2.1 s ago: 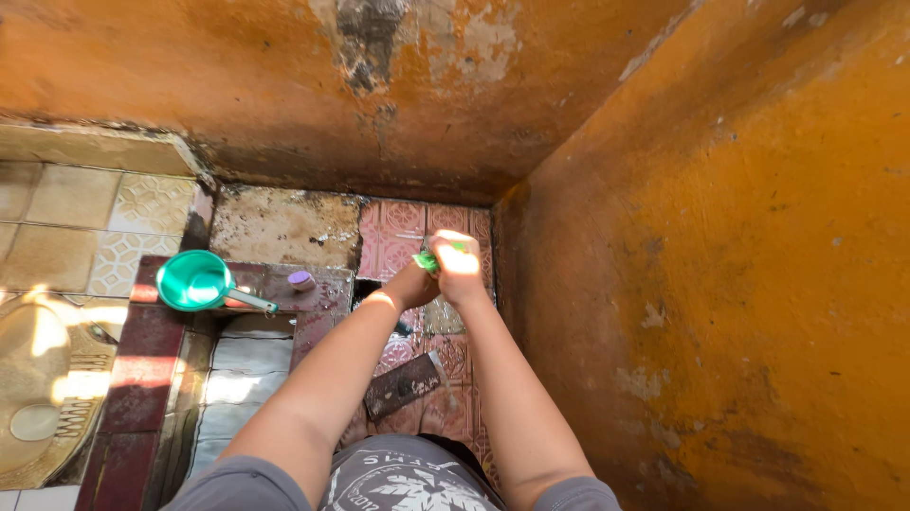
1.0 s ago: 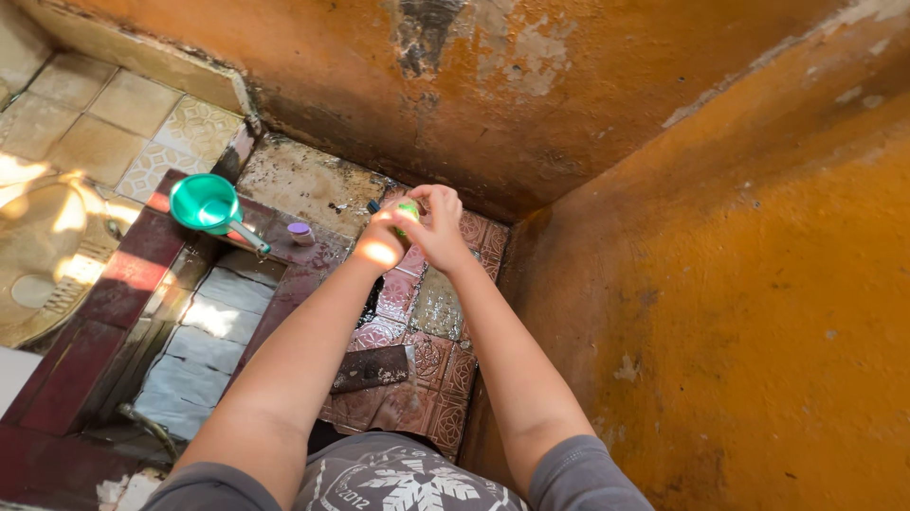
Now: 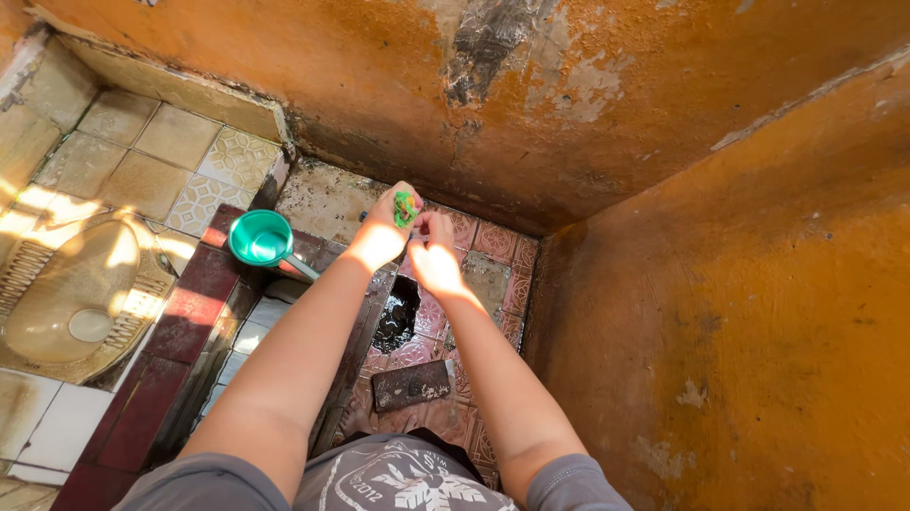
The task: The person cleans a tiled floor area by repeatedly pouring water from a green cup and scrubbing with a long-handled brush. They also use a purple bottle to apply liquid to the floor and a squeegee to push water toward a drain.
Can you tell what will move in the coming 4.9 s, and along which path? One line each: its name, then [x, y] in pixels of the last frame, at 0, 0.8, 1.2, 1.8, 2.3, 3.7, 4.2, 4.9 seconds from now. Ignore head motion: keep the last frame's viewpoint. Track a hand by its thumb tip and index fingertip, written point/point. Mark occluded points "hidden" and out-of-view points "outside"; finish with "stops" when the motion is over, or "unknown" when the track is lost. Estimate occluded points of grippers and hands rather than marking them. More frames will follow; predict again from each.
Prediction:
long-handled scrub brush: [404, 213] [428, 206] [462, 180] [448, 182] [401, 180] [378, 136] [430, 272] [564, 419]
left hand: [413, 210]/[414, 205] [438, 211]/[439, 196] [463, 192]/[470, 167] [450, 186]/[448, 171] [409, 183]/[400, 173] [374, 132]/[370, 133] [419, 255]/[418, 261] [548, 413]/[541, 430]
right hand: [414, 238]/[417, 222] [461, 218]/[456, 201] [455, 175]/[457, 156] [445, 166]/[433, 169] [382, 162]/[381, 170] [389, 120]/[385, 125] [481, 282]/[472, 264] [607, 428]/[590, 413]

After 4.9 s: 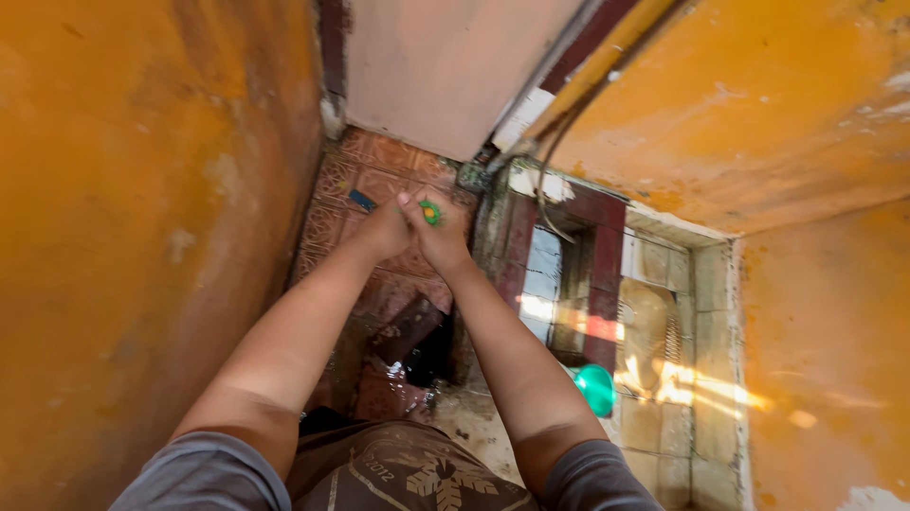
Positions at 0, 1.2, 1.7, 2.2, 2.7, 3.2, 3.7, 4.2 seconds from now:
long-handled scrub brush: [424, 213] [355, 162] [362, 177] [366, 187] [370, 186] [410, 214] [470, 259] [491, 278]
left hand: [423, 222]/[428, 207] [362, 178]/[367, 171] [368, 190]/[370, 182] [365, 197]/[371, 195] [366, 196]/[376, 194] [418, 226]/[420, 216] [518, 303]/[532, 292] [557, 326]/[575, 311]
right hand: [402, 197]/[409, 215] [331, 140]/[339, 171] [341, 156]/[345, 183] [343, 168]/[347, 195] [347, 173]/[347, 189] [463, 188]/[458, 162] [543, 328]/[555, 324] [508, 389]/[507, 367]

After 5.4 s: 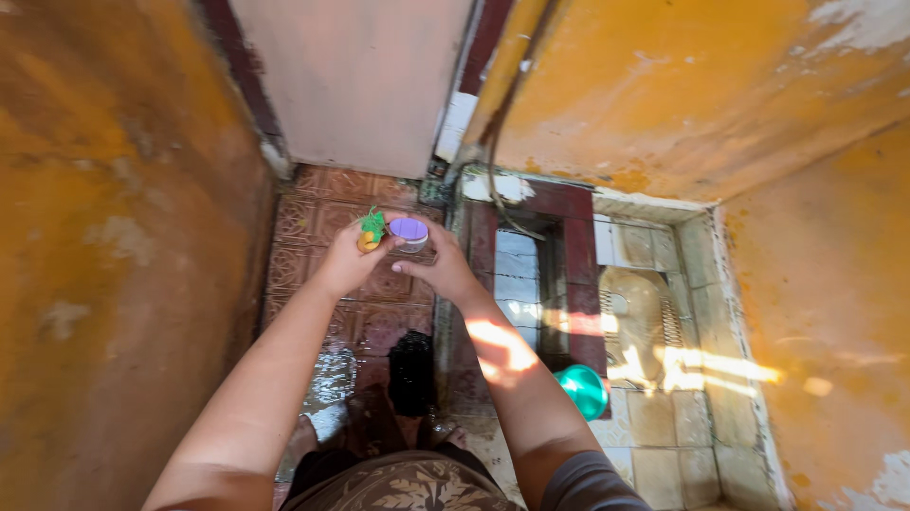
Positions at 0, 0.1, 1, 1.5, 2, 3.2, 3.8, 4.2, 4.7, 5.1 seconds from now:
long-handled scrub brush: [370, 238] [341, 242] [240, 293] [214, 187] [171, 200] [140, 185] [168, 164] [192, 158] [177, 184] [132, 227]
purple-capped bottle: [408, 236] [382, 239] [288, 234] [291, 213] [332, 150] [289, 68] [360, 36] [442, 94] [355, 168] [351, 127]
left hand: [402, 242]/[404, 221] [377, 247]/[376, 218] [286, 218]/[282, 224] [237, 180]/[249, 180] [194, 192]/[203, 186] [153, 178]/[163, 173] [181, 158]/[185, 155] [203, 154]/[207, 152] [192, 177]/[196, 174] [154, 217]/[158, 208]
right hand: [402, 264]/[416, 222] [378, 256]/[384, 228] [307, 262]/[320, 225] [288, 245]/[318, 214] [361, 175]/[371, 152] [313, 74]/[317, 67] [379, 45]/[391, 35] [459, 99]/[467, 87] [372, 181]/[383, 168] [375, 135]/[384, 120]

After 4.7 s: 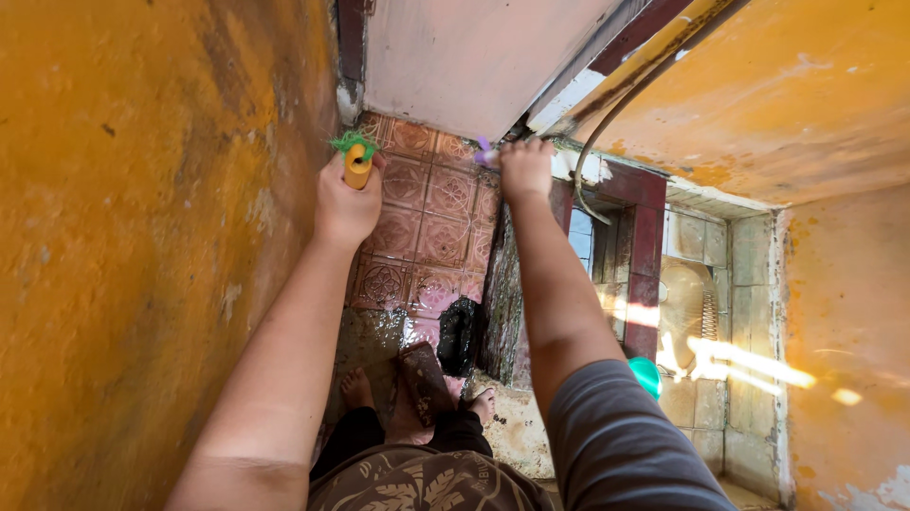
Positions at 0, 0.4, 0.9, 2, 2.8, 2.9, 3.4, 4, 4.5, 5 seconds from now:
long-handled scrub brush: [357, 170] [311, 214] [322, 204] [317, 192] [389, 187] [391, 187] [427, 193] [454, 202] [494, 249] [549, 284]
purple-capped bottle: [503, 156] [514, 111] [601, 158] [551, 70] [508, 95] [514, 87] [558, 145] [530, 130] [612, 160] [666, 235]
left hand: [373, 164]/[377, 161] [332, 205]/[338, 197] [341, 195]/[346, 189] [337, 184]/[342, 178] [404, 179]/[400, 169] [405, 177]/[402, 169] [440, 186]/[435, 179] [467, 198]/[465, 188] [548, 225]/[547, 208] [616, 274]/[616, 259]
right hand: [505, 166]/[516, 152] [524, 119]/[535, 103] [607, 163]/[619, 154] [556, 74]/[566, 66] [518, 101]/[525, 92] [524, 92]/[533, 84] [558, 149]/[569, 135] [536, 149]/[545, 136] [604, 169]/[613, 165] [654, 239]/[703, 219]

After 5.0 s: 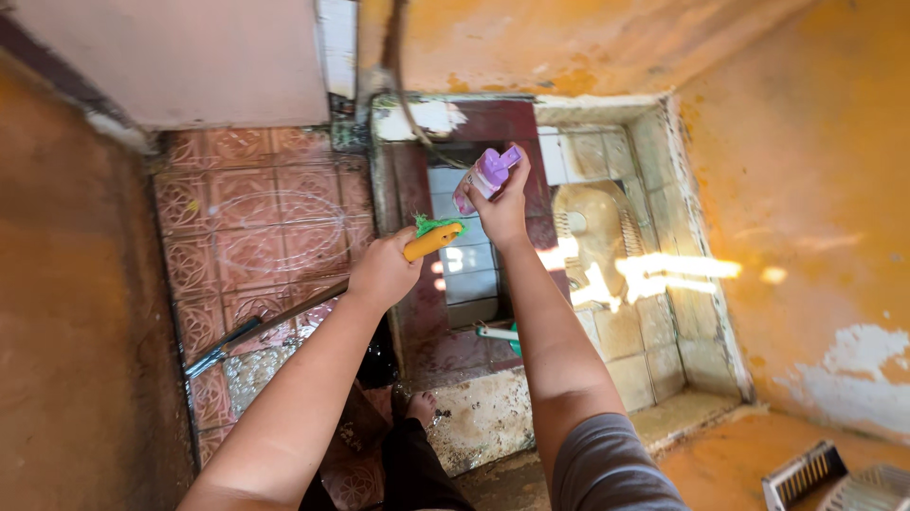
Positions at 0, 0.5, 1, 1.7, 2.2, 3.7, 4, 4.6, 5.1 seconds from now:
long-handled scrub brush: [334, 291] [386, 293] [364, 287] [359, 256] [361, 237] [233, 290] [139, 273] [61, 216] [59, 237]
purple-capped bottle: [483, 177] [546, 217] [503, 209] [448, 235] [431, 251] [421, 253] stops
left hand: [418, 250]/[417, 231] [464, 262]/[460, 241] [431, 249]/[423, 223] [380, 240]/[378, 222] [380, 230]/[376, 211] [336, 332]/[333, 317] [253, 309]/[247, 307] [201, 253]/[193, 256] [193, 256]/[188, 264]
right hand: [468, 188]/[510, 146] [519, 224]/[557, 190] [487, 214]/[521, 188] [441, 245]/[450, 236] [427, 261]/[445, 246] [295, 355]/[291, 352] [175, 351]/[182, 362] [41, 255]/[87, 286] [41, 295]/[82, 305]

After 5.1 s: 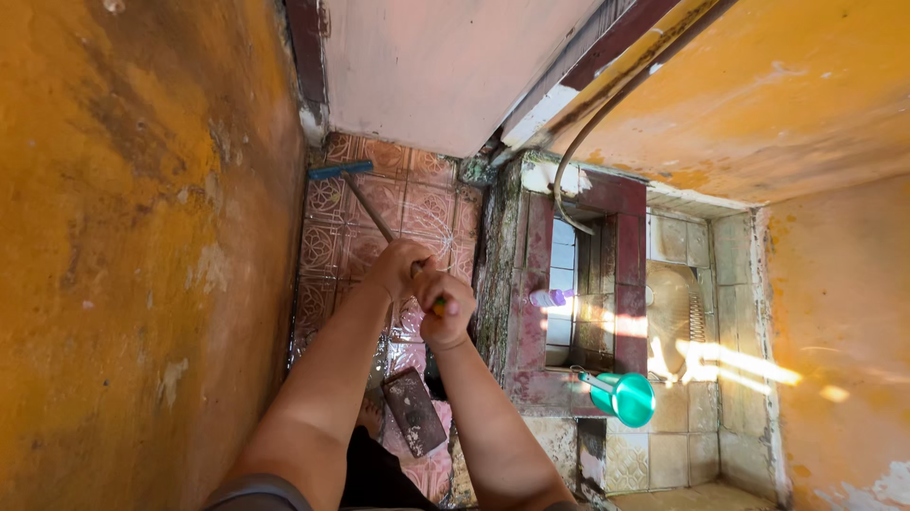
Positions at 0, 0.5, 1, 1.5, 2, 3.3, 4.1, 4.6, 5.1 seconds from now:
long-handled scrub brush: [391, 238] [399, 259] [413, 244] [405, 201] [401, 187] [492, 330] [522, 271] [517, 285] [491, 257]
left hand: [437, 268]/[429, 273] [448, 289]/[441, 294] [460, 284]/[453, 287] [441, 243]/[433, 247] [442, 228]/[428, 232] [536, 364]/[517, 370] [548, 330]/[546, 314] [548, 348]/[543, 342] [522, 312]/[519, 302]
right hand: [464, 297]/[433, 301] [484, 329]/[454, 334] [473, 319]/[448, 324] [454, 244]/[437, 263] [436, 227]/[422, 252] [593, 386]/[550, 367] [584, 325]/[553, 335] [576, 335]/[551, 349] [518, 300]/[509, 317]

